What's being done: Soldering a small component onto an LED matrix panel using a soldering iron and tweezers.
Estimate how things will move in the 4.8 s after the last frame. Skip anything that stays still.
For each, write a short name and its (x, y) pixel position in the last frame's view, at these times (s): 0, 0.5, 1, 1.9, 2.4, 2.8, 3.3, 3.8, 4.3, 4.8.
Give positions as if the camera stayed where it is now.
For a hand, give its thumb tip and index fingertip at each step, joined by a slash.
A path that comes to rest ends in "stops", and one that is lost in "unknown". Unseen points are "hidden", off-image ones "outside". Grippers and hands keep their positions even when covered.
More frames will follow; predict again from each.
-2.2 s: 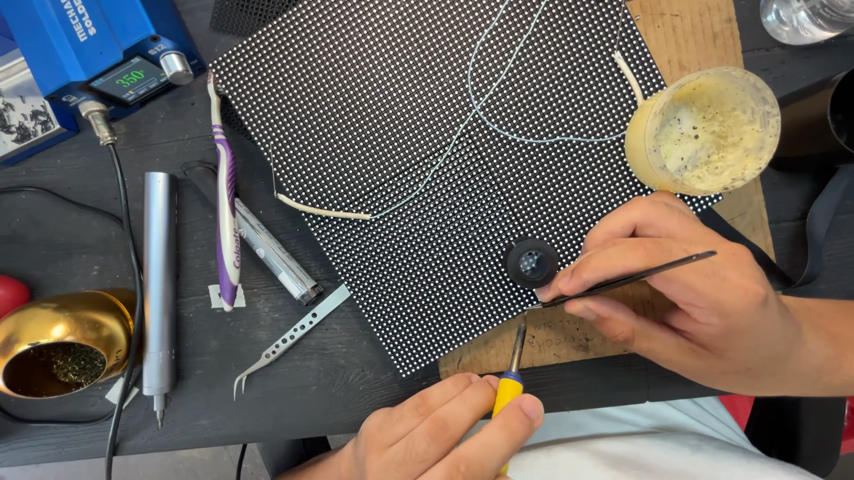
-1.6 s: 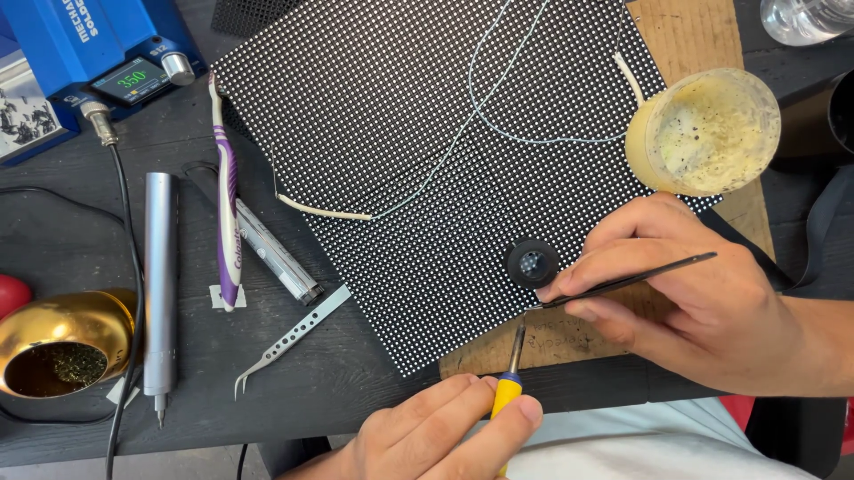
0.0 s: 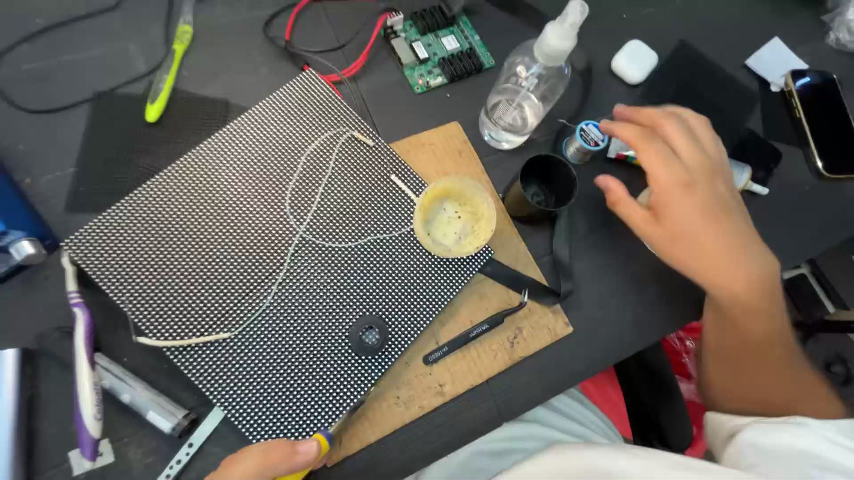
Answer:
yellow and blue soldering iron: (310, 453) outside outside (285, 469) (287, 471) (290, 470) (298, 472) stops
small blue solder wire spool: (584, 141) (507, 255) (409, 397) (386, 397) stops
left hand: outside/(317, 454) outside outside outside outside outside stops
right hand: (601, 182)/(604, 134) (619, 214)/(617, 179) (406, 427)/(408, 367) (393, 417)/(381, 377) (393, 420)/(382, 375) (393, 418)/(382, 378) stops

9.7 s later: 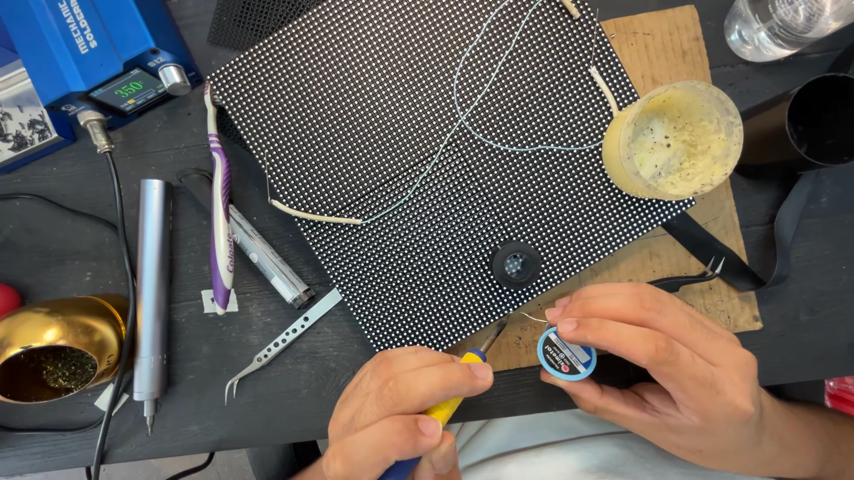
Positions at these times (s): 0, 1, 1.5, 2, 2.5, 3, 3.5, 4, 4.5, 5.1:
left hand: (439, 424)/(422, 434) (439, 429)/(421, 434) (440, 434)/(421, 436) (438, 433)/(417, 435) (435, 435)/(417, 439) (435, 433)/(417, 434) (436, 431)/(417, 435) (437, 433)/(420, 437) (433, 438)/(416, 439) (430, 439)/(412, 439)

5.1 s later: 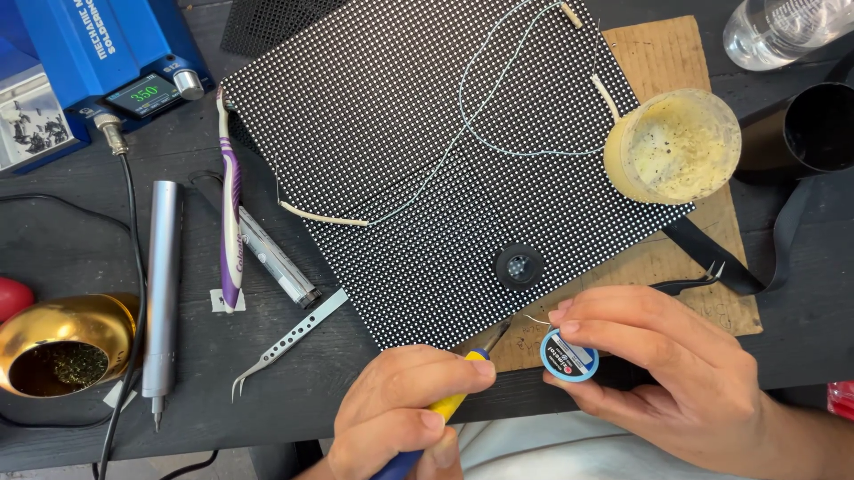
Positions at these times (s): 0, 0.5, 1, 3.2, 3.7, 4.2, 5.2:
yellow and blue soldering iron: (450, 403) (452, 402) (449, 404) (354, 428) (384, 451) outside (463, 440)
black curved tweezers: (662, 285) (662, 285) (662, 285) (662, 285) (662, 285) (663, 323) (658, 292)
small blue solder wire spool: (570, 355) (569, 354) (568, 354) outside outside outside hidden
left hand: (435, 431)/(418, 431) (436, 428)/(423, 426) (434, 424)/(422, 430) outside unknown
right hand: (556, 374)/(567, 328) (557, 375)/(568, 330) (555, 372)/(566, 327) outside outside (712, 355)/(701, 324) (605, 346)/(589, 307)

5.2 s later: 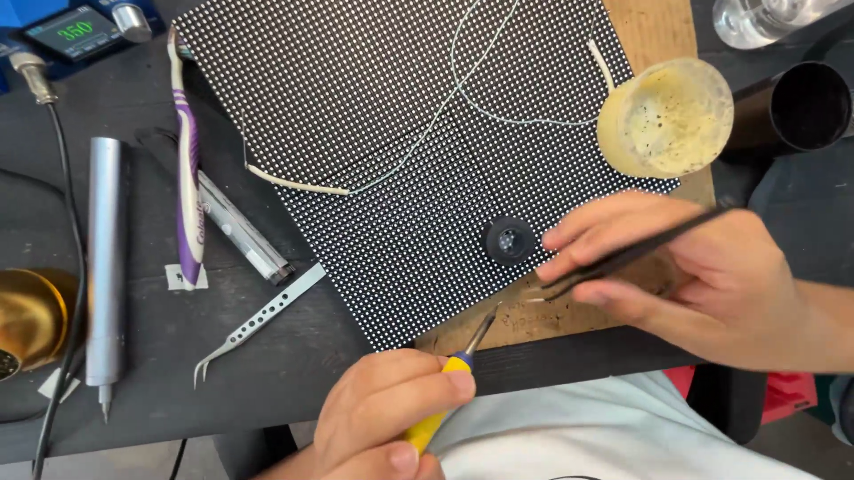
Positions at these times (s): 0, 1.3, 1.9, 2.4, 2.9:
yellow and blue soldering iron: (443, 395) (459, 374) (470, 372) (493, 376) (494, 374)
black curved tweezers: (634, 251) (598, 251) stops
left hand: (421, 464)/(407, 449) (423, 445)/(468, 378) (445, 438)/(479, 378) (489, 390)/(504, 385) (487, 396)/(504, 383)
right hand: (587, 298)/(572, 259) (553, 281)/(538, 253) (556, 284)/(539, 253) stops

